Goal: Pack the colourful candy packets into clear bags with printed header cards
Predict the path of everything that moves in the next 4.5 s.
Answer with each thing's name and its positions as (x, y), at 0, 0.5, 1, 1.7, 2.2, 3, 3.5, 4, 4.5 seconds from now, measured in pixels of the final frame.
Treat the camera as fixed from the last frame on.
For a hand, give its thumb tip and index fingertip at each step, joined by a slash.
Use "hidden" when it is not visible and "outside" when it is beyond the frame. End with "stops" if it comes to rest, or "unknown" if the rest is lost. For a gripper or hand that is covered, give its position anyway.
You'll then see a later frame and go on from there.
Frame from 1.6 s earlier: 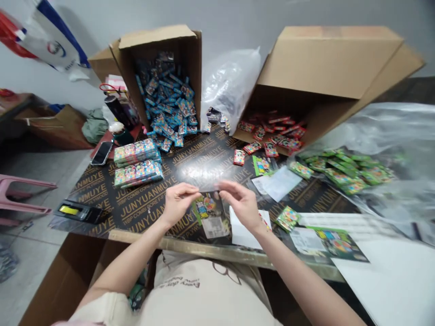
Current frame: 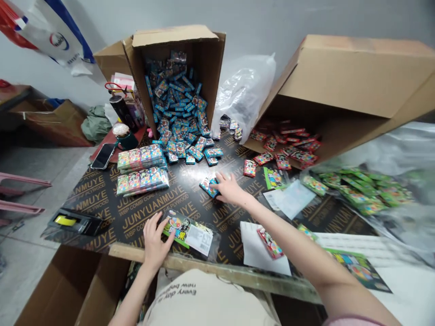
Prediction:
clear bag with green and black printed card: (190, 235) (185, 229) (186, 238) (195, 235) (198, 231) (199, 229) (197, 231) (198, 229) (195, 232)
blue candy packet: (209, 187) (212, 197) (222, 238) (226, 245) hidden hidden hidden hidden hidden
left hand: (171, 230)/(169, 219) (210, 232)/(203, 211) (219, 223)/(219, 224) (207, 252)/(217, 216) (215, 239)/(213, 204) (220, 243)/(217, 215) (208, 227)/(217, 219) (221, 240)/(217, 215) (216, 242)/(217, 215)
right hand: (217, 194)/(210, 185) (209, 202)/(209, 182) (226, 252)/(224, 220) (225, 259)/(222, 229) (229, 231)/(225, 213) unknown

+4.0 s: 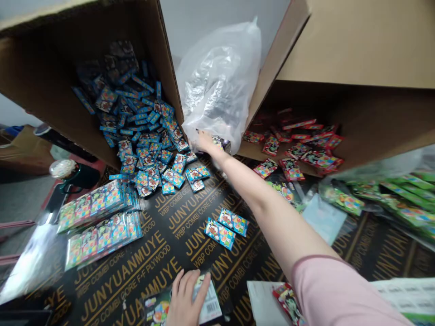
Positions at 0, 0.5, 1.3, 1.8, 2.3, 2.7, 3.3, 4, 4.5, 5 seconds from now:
clear bag with green and black printed card: (184, 304) (179, 315) outside outside outside outside outside outside outside outside
dark purple candy packet: hidden (217, 213) outside (213, 325) hidden hidden hidden hidden hidden hidden
dark purple candy packet: hidden hidden (272, 261) (272, 261) (272, 261) (254, 210) (246, 196) stops
red candy packet: hidden hidden hidden hidden hidden hidden (264, 174) (235, 315) outside hidden
left hand: (219, 319)/(209, 276) (213, 323)/(207, 279) outside/(178, 292) outside/(185, 298) outside/(198, 293) (201, 312)/(191, 302) (218, 307)/(209, 290) outside/(220, 317) outside/(195, 301) outside/(213, 298)

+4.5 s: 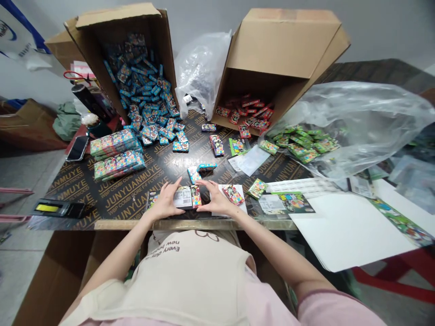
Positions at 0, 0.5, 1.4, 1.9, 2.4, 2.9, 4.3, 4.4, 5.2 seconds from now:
clear bag with green and black printed card: (173, 198) (178, 198) (172, 200) (172, 200) (172, 200) (172, 200) (193, 197) stops
green candy packet: (257, 188) (257, 188) (214, 189) (194, 181) (207, 202) (201, 191) hidden hidden hidden
left hand: (183, 210)/(181, 177) (191, 206)/(191, 181) (211, 185)/(213, 192) (199, 181)/(195, 181) (203, 198)/(199, 197) (200, 189)/(194, 195) (180, 176)/(184, 179) (181, 175)/(184, 180) (189, 177)/(187, 176)
right hand: (195, 210)/(194, 181) (221, 187)/(221, 169) (222, 205)/(222, 166) (204, 194)/(212, 169) (204, 195)/(202, 173) (202, 205)/(203, 177) (194, 170)/(202, 157) (202, 168)/(207, 157) (196, 175)/(199, 175)

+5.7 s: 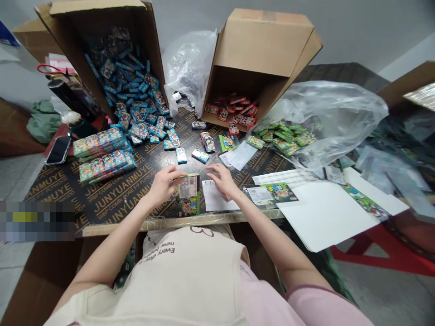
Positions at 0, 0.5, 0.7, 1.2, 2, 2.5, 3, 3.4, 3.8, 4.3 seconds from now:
clear bag with green and black printed card: (188, 195) (188, 195) (189, 194) (187, 196) (167, 186) (174, 192) (179, 193) (175, 195) stops
left hand: (182, 178)/(186, 178) (181, 177)/(189, 176) (181, 177)/(188, 177) (184, 180)/(182, 182) (169, 204)/(187, 186) (189, 195)/(185, 165) (177, 176)/(177, 171) (177, 178)/(174, 176) (175, 180)/(174, 180) (176, 182)/(181, 182)
right hand: (206, 174)/(203, 172) (208, 184)/(206, 187) (206, 175)/(209, 177) (182, 175)/(189, 174) (210, 182)/(210, 182) (212, 178)/(213, 179) (190, 161)/(195, 161) (181, 174)/(187, 163) (181, 176)/(189, 167) (191, 165)/(192, 163)

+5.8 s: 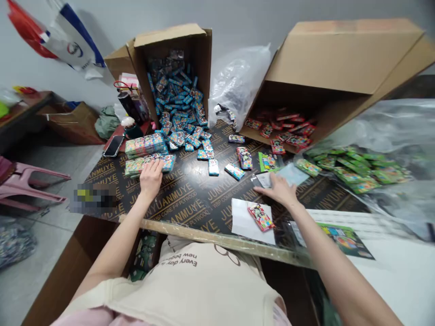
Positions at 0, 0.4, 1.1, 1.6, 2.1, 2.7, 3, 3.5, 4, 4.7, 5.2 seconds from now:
clear bag with green and black printed card: (271, 180) (276, 182) (214, 189) (205, 210) (206, 208) (206, 189) (208, 188) (207, 206) (208, 207) (212, 208) (215, 186)
left hand: (162, 172)/(164, 162) (170, 173)/(165, 161) (210, 176)/(222, 183) (214, 206)/(224, 192) (205, 200)/(219, 196) (206, 201)/(211, 180) (209, 200)/(215, 182) (211, 203)/(212, 201) (214, 217)/(225, 201) (213, 196)/(210, 203) (213, 200)/(209, 192)
right hand: (255, 182)/(271, 171) (266, 188)/(278, 179) (215, 216)/(207, 213) (222, 190)/(229, 180) (224, 187)/(232, 177) (227, 185)/(231, 176) (219, 182)/(227, 179) (223, 189)/(230, 189) (218, 200)/(219, 200) (218, 187)/(215, 185) (216, 198)/(217, 189)

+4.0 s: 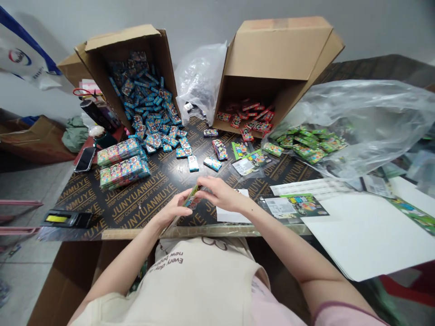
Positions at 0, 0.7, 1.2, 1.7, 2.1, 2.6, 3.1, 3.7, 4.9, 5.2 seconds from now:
clear bag with green and black printed card: (186, 203) (192, 203) (192, 182) (201, 197) (197, 205) (198, 207) (199, 207) (181, 179) (169, 195) (169, 195)
blue candy packet: (212, 164) (212, 164) (212, 164) (212, 164) (212, 164) (212, 164) (212, 164) (212, 164) (196, 193) (194, 196)
left hand: (193, 211)/(203, 194) (191, 191)/(191, 199) (192, 195)/(189, 188) (195, 189)/(195, 181) (192, 188)/(193, 184) (195, 191)/(193, 190) (195, 197)/(197, 197) (158, 178)/(152, 171) (194, 187)/(196, 190) (198, 197)/(197, 192)
right hand: (195, 194)/(197, 194) (194, 182)/(193, 181) (195, 193)/(196, 184) (211, 170)/(203, 170) (204, 186)/(206, 182) (202, 189)/(202, 187) (206, 194)/(204, 193) (202, 190)/(204, 184) (196, 206)/(196, 171) (195, 209)/(187, 179)

